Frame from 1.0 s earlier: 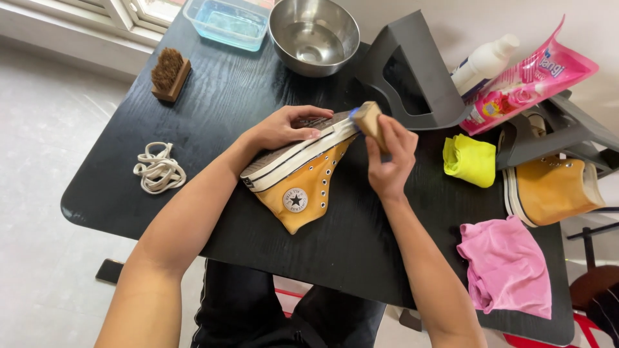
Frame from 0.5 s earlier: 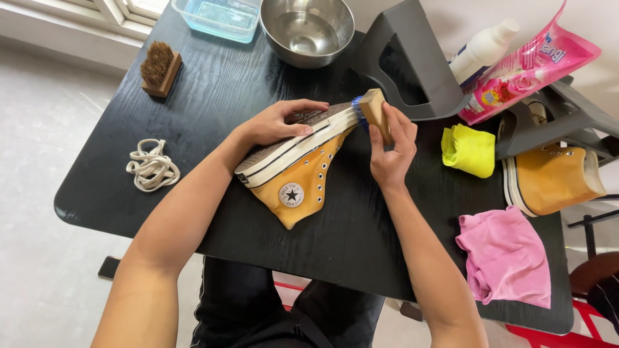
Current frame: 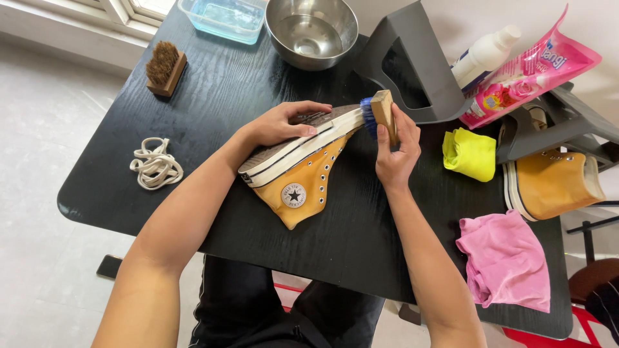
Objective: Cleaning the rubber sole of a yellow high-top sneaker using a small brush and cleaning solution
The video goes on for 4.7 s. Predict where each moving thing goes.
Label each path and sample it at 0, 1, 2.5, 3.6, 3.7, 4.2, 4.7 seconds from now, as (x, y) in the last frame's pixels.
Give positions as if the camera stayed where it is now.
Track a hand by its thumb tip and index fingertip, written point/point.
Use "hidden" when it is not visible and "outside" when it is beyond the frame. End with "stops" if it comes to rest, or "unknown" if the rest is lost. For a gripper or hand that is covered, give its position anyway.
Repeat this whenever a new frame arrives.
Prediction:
wooden brush with blue bristles: (380, 116) (389, 116) (384, 119) (370, 118) (354, 126) (350, 128) (366, 119)
right hand: (381, 125)/(395, 104) (392, 124)/(403, 105) (386, 128)/(399, 108) (369, 133)/(382, 113) (353, 141)/(365, 119) (345, 141)/(361, 119) (362, 135)/(376, 114)

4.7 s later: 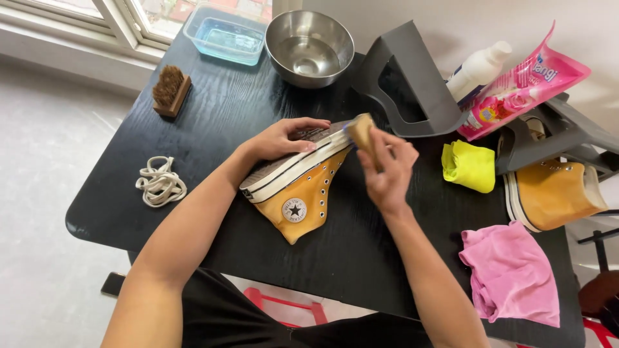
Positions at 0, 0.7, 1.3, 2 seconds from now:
wooden brush with blue bristles: (362, 135) (345, 143) (361, 136) (382, 130)
right hand: (358, 150)/(371, 130) (342, 157)/(354, 137) (356, 148)/(369, 129) (384, 139)/(395, 119)

